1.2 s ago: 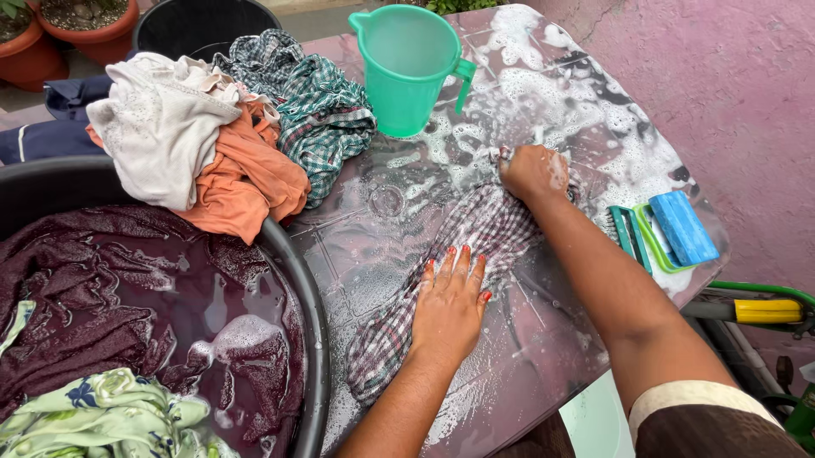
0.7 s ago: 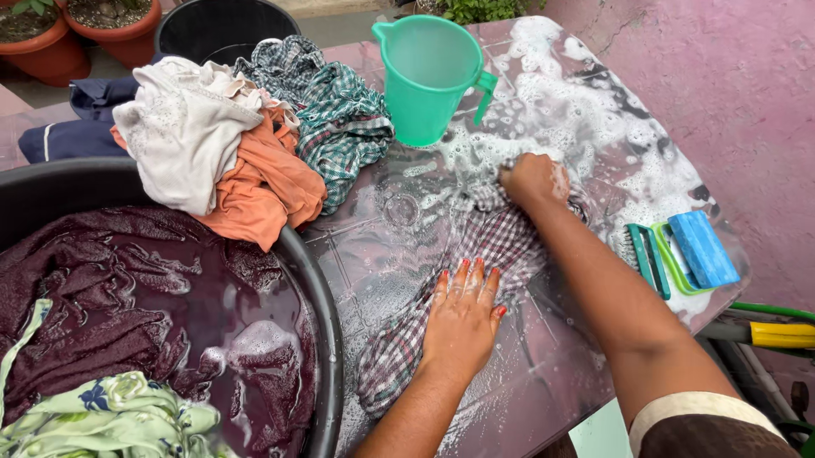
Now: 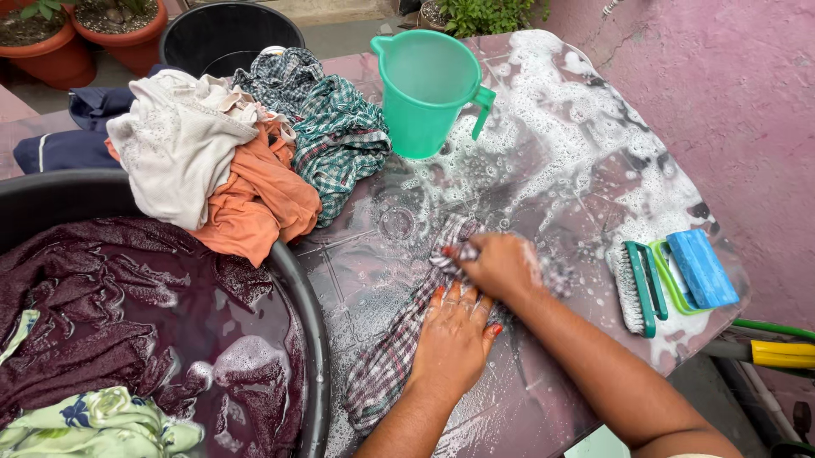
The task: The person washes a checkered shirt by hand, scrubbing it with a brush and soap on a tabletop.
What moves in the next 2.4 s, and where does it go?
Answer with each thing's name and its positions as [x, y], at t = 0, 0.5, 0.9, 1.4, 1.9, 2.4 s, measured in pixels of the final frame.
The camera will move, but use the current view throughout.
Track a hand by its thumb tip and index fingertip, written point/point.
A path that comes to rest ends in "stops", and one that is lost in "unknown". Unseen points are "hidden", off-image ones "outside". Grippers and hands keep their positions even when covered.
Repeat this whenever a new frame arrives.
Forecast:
maroon and white checkered shirt: [427, 299] [477, 263] [472, 262] [484, 253] [464, 294] [642, 129]
left hand: [492, 330]/[479, 301] [466, 331]/[451, 285] [423, 314]/[421, 296] [463, 269]/[443, 243] [555, 323]/[536, 264] [645, 150]/[616, 90]
right hand: [462, 259]/[476, 252] [502, 200]/[536, 171] [503, 201]/[530, 180] [530, 191]/[542, 193] [584, 193]/[565, 202] [579, 210]/[560, 218]

